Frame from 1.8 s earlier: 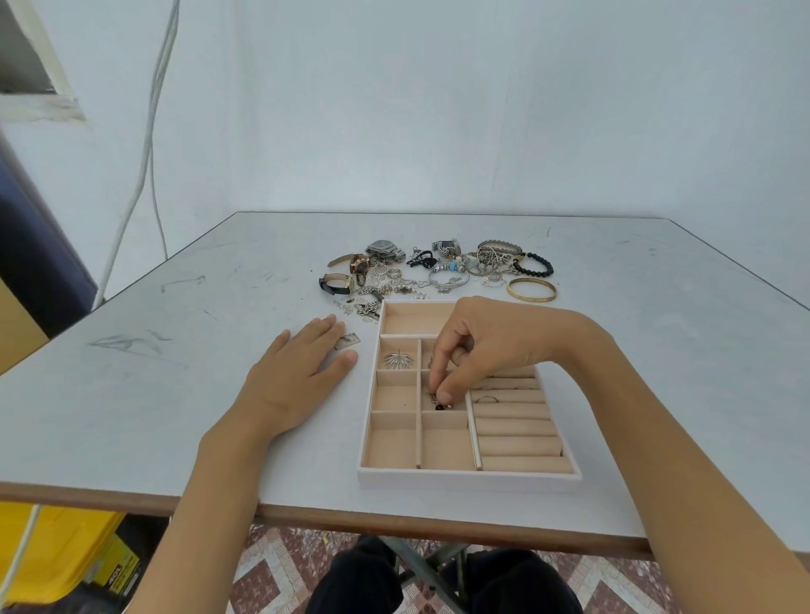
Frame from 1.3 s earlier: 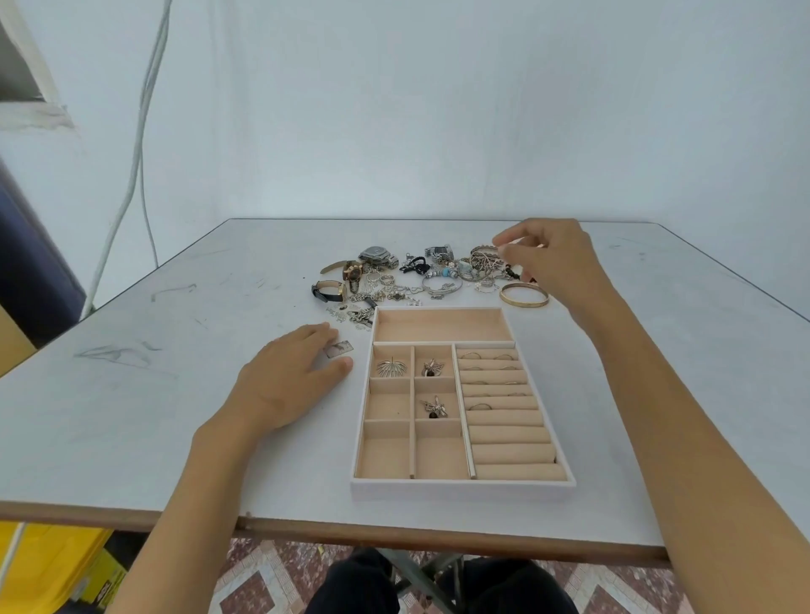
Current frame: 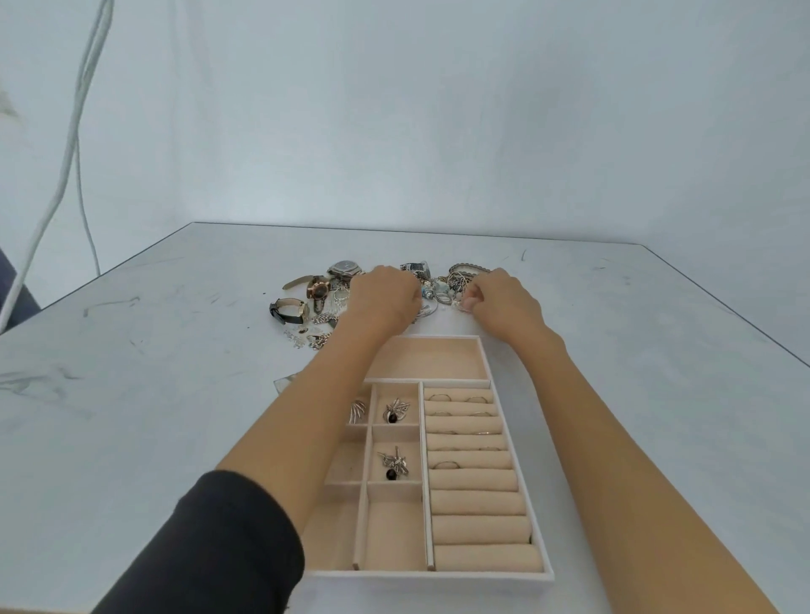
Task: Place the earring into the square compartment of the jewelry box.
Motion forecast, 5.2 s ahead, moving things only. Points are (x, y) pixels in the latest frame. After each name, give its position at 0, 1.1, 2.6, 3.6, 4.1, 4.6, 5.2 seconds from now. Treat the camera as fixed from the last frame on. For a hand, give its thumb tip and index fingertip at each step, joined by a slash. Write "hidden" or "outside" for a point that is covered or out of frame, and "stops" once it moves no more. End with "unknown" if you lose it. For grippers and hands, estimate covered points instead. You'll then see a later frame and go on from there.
long silver chain earring: hidden hidden (410, 219) (373, 256) (294, 288) (231, 301) (240, 288)
pearl cluster earring: hidden hidden (473, 273) (425, 279) (402, 302) (372, 375) (322, 467)
left hand: (408, 288)/(414, 294) (408, 279)/(405, 286) (400, 109)/(405, 107) (360, 122)/(385, 108) (304, 121)/(327, 98) (236, 120)/(254, 96) (239, 98)/(253, 70)
right hand: (477, 297)/(466, 303) (484, 275)/(473, 274) (486, 278)/(471, 272) (430, 265)/(426, 267) (409, 282)/(408, 290) (374, 357)/(369, 355) (324, 431)/(320, 435)

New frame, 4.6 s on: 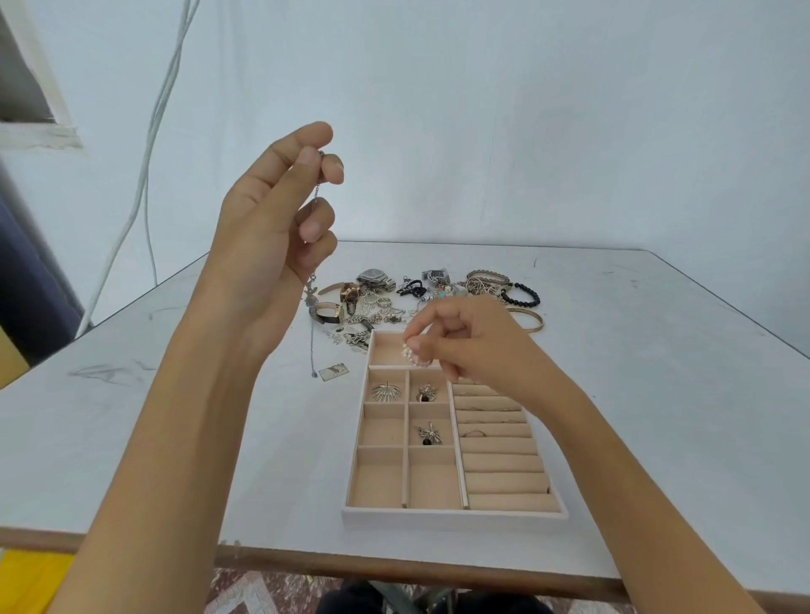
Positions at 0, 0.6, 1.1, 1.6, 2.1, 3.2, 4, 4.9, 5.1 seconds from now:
long silver chain earring: (310, 291) (317, 280) (326, 286) (348, 314) (371, 352) (375, 429) (382, 431) stops
pearl cluster earring: (414, 353) (373, 430) stops
left hand: (320, 156)/(335, 138) (325, 140)/(336, 122) (334, 140)/(346, 116) (367, 172)/(380, 150) (391, 244)/(405, 230) (405, 387)/(410, 372) (396, 412)/(399, 398) (395, 412)/(393, 427) (395, 398)/(396, 406)
right hand: (412, 343)/(407, 342) (370, 406)/(366, 411) (555, 390)/(541, 357) (555, 423)/(554, 376) (556, 423)/(553, 376) (556, 426)/(552, 378) (557, 426)/(551, 379) (556, 428)/(550, 380) (552, 427)/(543, 388)

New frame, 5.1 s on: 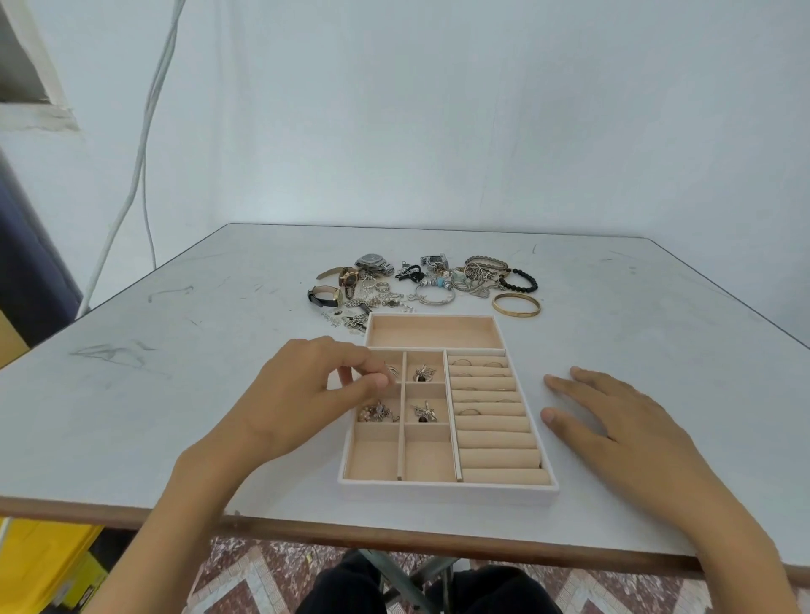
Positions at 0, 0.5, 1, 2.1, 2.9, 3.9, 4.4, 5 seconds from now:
silver heart earring: hidden hidden hidden (399, 272) (389, 277) (430, 412) stops
pearl dangle earring with black charm: hidden hidden hidden hidden (448, 234) (479, 267) (448, 324) (380, 351)
left hand: (392, 375)/(392, 384) (383, 285)/(394, 284) (417, 286)/(416, 284) (397, 265)/(396, 266) (388, 276)/(386, 276) (437, 400)/(439, 375) (335, 364)/(345, 337) (349, 375)/(351, 342)
right hand: (545, 406)/(538, 369) (460, 280)/(450, 275) (448, 291)/(441, 281) (412, 309)/(427, 304) (448, 214)/(453, 221) (477, 241)/(483, 271) (434, 290)/(444, 313) (375, 332)/(393, 342)

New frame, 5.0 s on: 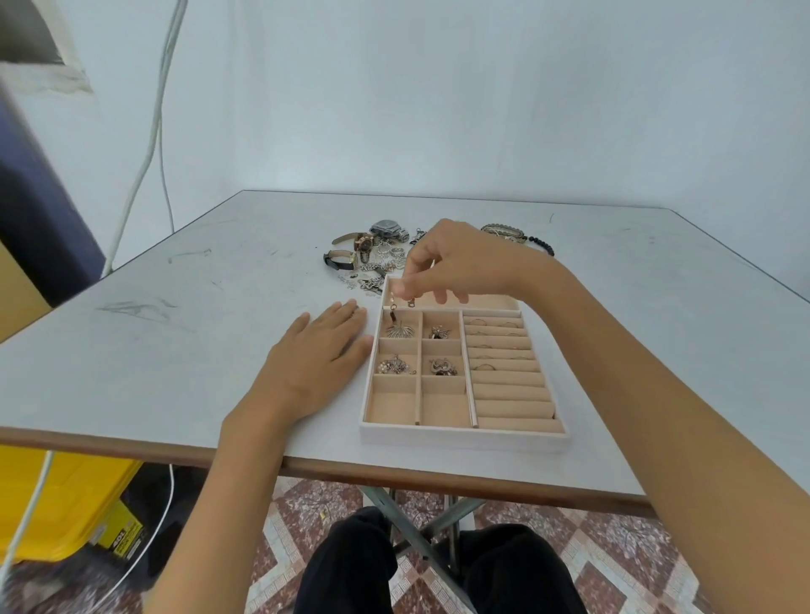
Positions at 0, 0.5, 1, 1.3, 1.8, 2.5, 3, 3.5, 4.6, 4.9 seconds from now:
pearl dangle earring with black charm: (397, 308) (397, 306) (401, 321) (399, 327) stops
left hand: (367, 333)/(368, 303) (366, 333)/(366, 303) (365, 332)/(366, 302) (365, 332)/(367, 303) (366, 331)/(368, 302) (365, 331)/(367, 302) (366, 331)/(368, 301) (371, 324)/(368, 294) (405, 251)/(410, 250) (397, 241)/(403, 241)
right hand: (394, 289)/(410, 299) (405, 309)/(403, 295) (411, 293)/(403, 285) (394, 320)/(386, 312) (403, 319)/(389, 313) (397, 323)/(389, 319) (391, 297)/(390, 296) (521, 226)/(517, 220) (502, 260)/(500, 255) (515, 254)/(503, 248)

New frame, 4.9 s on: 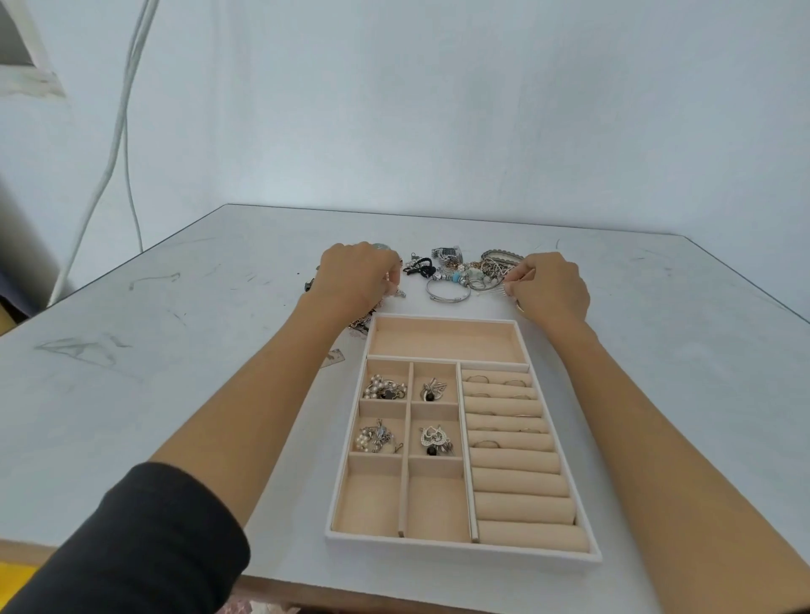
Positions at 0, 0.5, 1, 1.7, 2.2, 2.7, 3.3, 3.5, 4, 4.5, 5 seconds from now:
silver palm leaf earring: hidden (519, 271) (508, 271) (405, 423) (439, 503) (437, 499) stops
silver heart earring: hidden (382, 291) (381, 298) (372, 326) (371, 329) (372, 331) (376, 338) (380, 337) (432, 455) (430, 485) (423, 493)
left hand: (387, 271)/(394, 270) (377, 271)/(401, 275) (385, 270)/(393, 275) (375, 305)/(382, 302) (373, 306)/(380, 304) (377, 311)/(382, 309) (382, 319)/(387, 315) (385, 317)/(392, 316) (450, 438)/(456, 427) (460, 492)/(464, 480) (450, 467)/(461, 461)
right hand: (520, 288)/(506, 281) (531, 263)/(518, 249) (512, 253)/(508, 251) (410, 416)/(407, 419) (431, 488)/(429, 498) (431, 473)/(425, 483) (570, 417)/(569, 354) (567, 428)/(561, 374) stops

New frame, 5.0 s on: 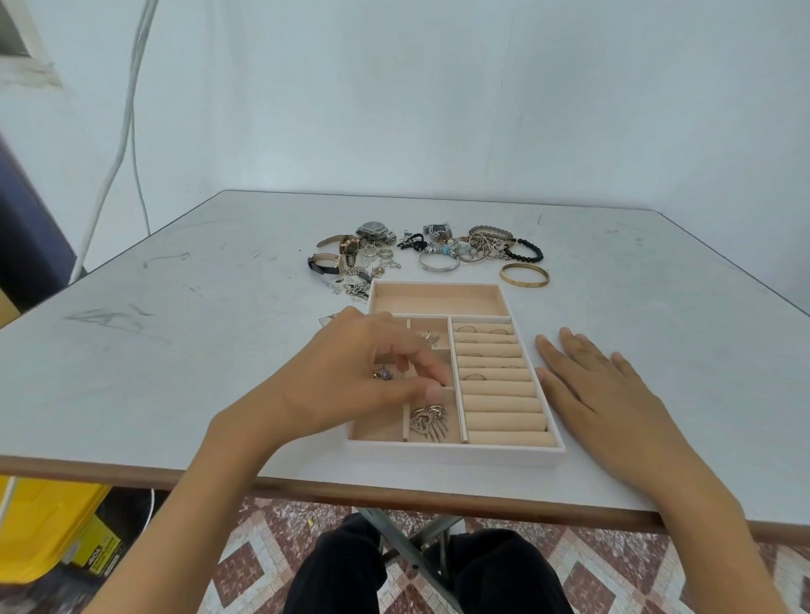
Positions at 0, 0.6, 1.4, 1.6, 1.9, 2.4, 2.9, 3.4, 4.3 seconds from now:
small silver drop earring: hidden hidden (393, 264) (393, 264) (393, 264) (404, 267) (415, 270) (427, 260) (437, 268)
left hand: (444, 389)/(453, 383) (344, 272)/(364, 266) (361, 270)/(375, 272) (365, 270)/(377, 269) (364, 272)/(371, 266) (362, 263)/(369, 262) (370, 273)/(376, 275) (371, 270)/(378, 271) (376, 251)/(374, 258)
right hand: (542, 365)/(536, 325) (542, 367)/(536, 323) (517, 302)/(512, 305) (469, 254)/(461, 256) (417, 261)/(394, 253) (423, 271)/(410, 273) (425, 263)/(414, 264) (434, 266)/(425, 258) (434, 276)/(432, 264)

